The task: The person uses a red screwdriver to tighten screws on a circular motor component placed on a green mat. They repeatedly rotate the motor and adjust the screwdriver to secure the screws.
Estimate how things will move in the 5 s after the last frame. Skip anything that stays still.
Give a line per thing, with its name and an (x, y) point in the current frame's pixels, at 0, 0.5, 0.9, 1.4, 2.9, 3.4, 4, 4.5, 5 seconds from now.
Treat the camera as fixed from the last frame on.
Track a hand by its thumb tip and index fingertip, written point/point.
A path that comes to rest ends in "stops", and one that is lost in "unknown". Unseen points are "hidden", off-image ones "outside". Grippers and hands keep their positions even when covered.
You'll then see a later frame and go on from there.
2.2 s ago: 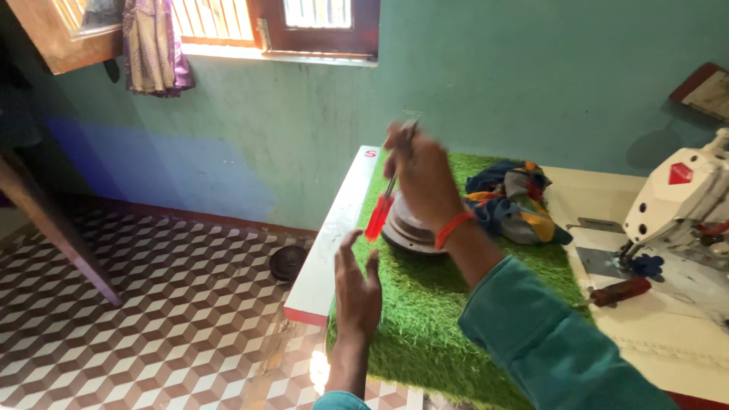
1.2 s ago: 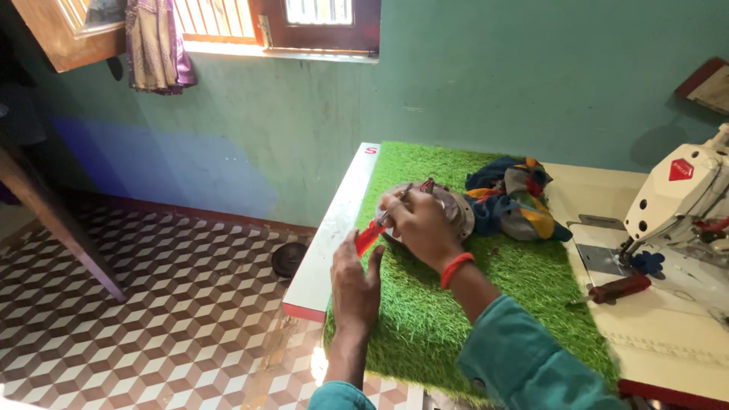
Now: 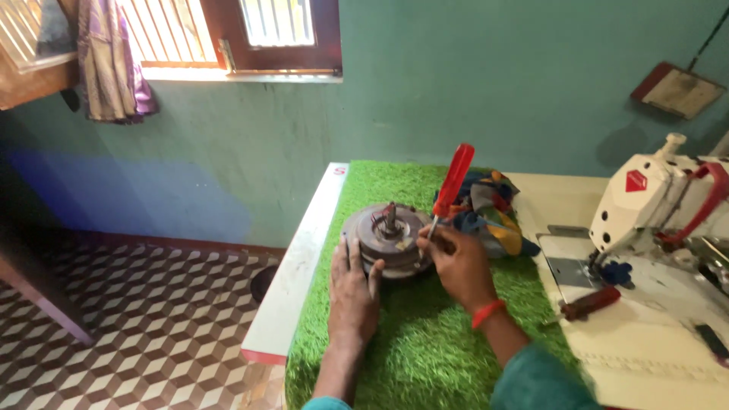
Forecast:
bright red-handled screwdriver: (445, 198) (446, 199) (432, 206) (433, 220) (417, 231) (440, 231) (436, 240) (438, 245) (425, 245)
left hand: (382, 262)/(352, 235) (380, 264)/(351, 236) (381, 266)/(350, 237) (411, 270)/(408, 249) (344, 246)/(332, 233) (350, 254)/(332, 231) (386, 274)/(332, 239) (396, 283)/(333, 237) (392, 282)/(332, 238)
right hand: (421, 241)/(421, 234) (419, 243)/(421, 234) (415, 250)/(417, 243) (413, 256)/(416, 249) (408, 160)/(417, 195) (428, 200)/(445, 207) (425, 229)/(431, 220) (426, 219)/(444, 222) (415, 175)/(429, 217)

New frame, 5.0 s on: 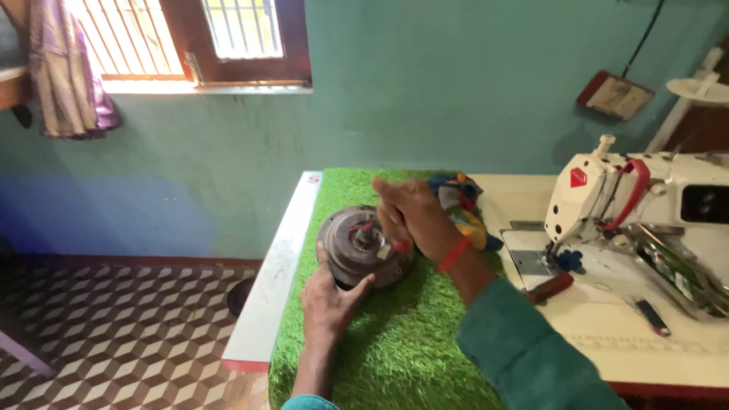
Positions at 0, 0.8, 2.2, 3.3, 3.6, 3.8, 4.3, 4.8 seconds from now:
bright red-handled screwdriver: (400, 243) (402, 227) (404, 227) (414, 226) (415, 217) (415, 221) (415, 230) (400, 223)
right hand: (388, 178)/(402, 216) (397, 153)/(385, 173) (418, 153)/(403, 182) (431, 163)/(422, 177) (438, 184)/(414, 189) (424, 169)/(406, 205) (424, 166)/(414, 174) (401, 161)/(393, 189)

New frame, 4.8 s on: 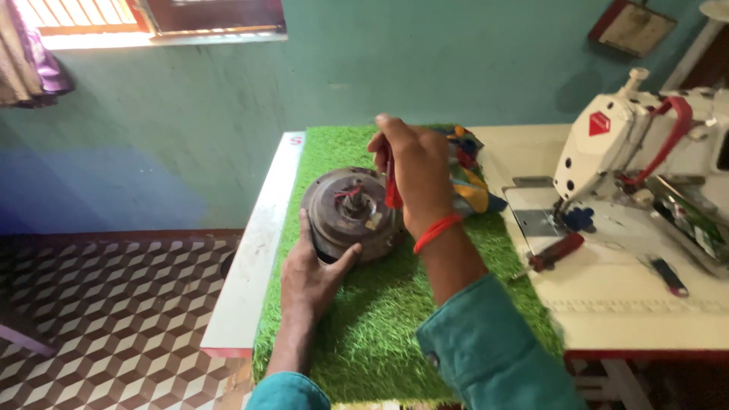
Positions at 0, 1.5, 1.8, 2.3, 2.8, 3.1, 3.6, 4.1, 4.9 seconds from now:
bright red-handled screwdriver: (392, 192) (389, 162) (379, 160) (368, 178) (400, 210) (412, 208) (389, 212) (415, 208) (433, 204)
right hand: (391, 118)/(383, 152) (413, 100)/(400, 125) (407, 106)/(386, 126) (373, 139)/(375, 154) (410, 210)/(400, 209) (403, 186)/(420, 177) (383, 180)/(408, 178) (410, 177)/(419, 165) (457, 214)/(444, 208)

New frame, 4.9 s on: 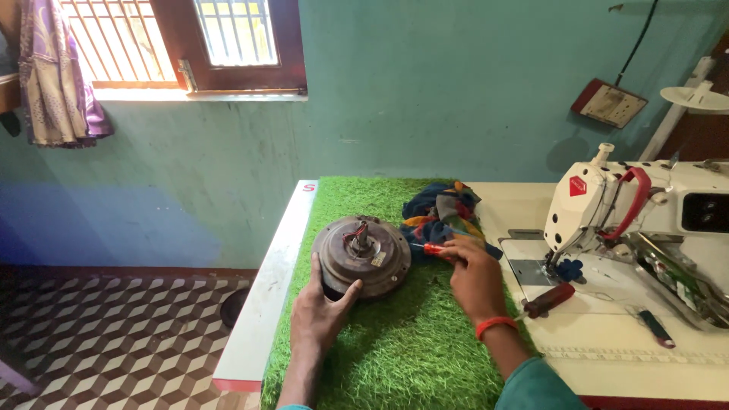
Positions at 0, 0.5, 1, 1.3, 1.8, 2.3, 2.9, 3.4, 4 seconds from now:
right hand: (455, 258)/(443, 251) (447, 262)/(449, 248) (424, 258)/(426, 254) (387, 287)/(398, 283) (388, 283)/(396, 279) (386, 280)/(396, 278) (388, 281)/(397, 278) (389, 277)/(397, 273) (396, 275)/(396, 266)

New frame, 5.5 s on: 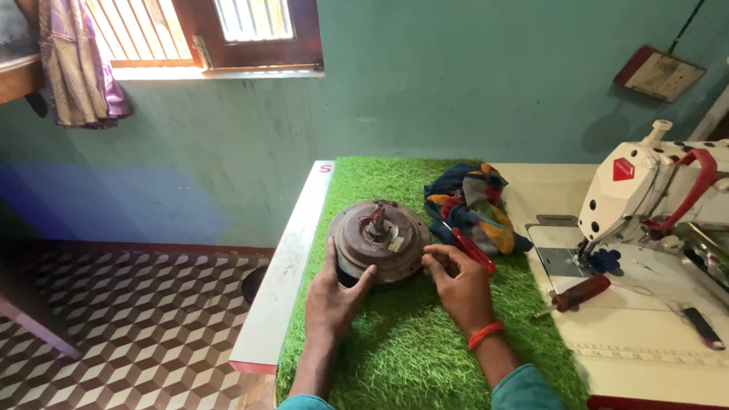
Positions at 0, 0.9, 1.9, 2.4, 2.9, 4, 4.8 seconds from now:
left hand: (374, 270)/(326, 235) (405, 278)/(405, 262) (395, 275)/(399, 268) (393, 274)/(397, 269) (398, 275)/(395, 266) (368, 256)/(356, 244) (327, 264)/(312, 254)
right hand: (425, 260)/(425, 250) (413, 269)/(413, 262) (410, 276)/(404, 265) (411, 277)/(402, 268) (412, 272)/(401, 269) (436, 271)/(442, 270) (451, 258)/(460, 241)

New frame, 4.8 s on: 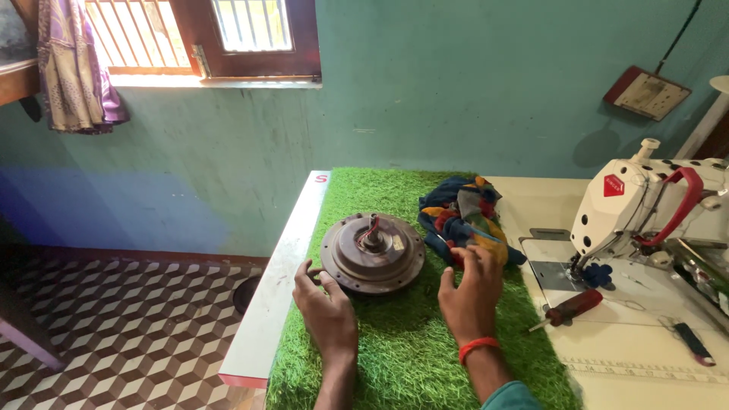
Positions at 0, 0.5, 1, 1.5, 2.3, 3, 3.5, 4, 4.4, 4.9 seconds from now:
bright red-handled screwdriver: (454, 252) (458, 256) (453, 255) (444, 231) (391, 252) (394, 253) (381, 259) (384, 257) (392, 255) (386, 254)
left hand: (321, 273)/(306, 263) (312, 274)/(305, 267) (314, 271)/(306, 262) (327, 267)/(311, 256) (369, 282)/(319, 257) (382, 297)/(331, 252) (386, 299)/(371, 266) (348, 291)/(352, 281) (345, 280)/(319, 260) (348, 281)/(322, 263)
right hand: (445, 268)/(454, 252) (454, 266)/(464, 254) (466, 261)/(464, 254) (468, 249)/(458, 237) (392, 208)/(401, 183) (397, 203)/(408, 180) (386, 207)/(396, 183) (395, 199)/(404, 179) (397, 199)/(409, 180) (399, 205)/(401, 179)

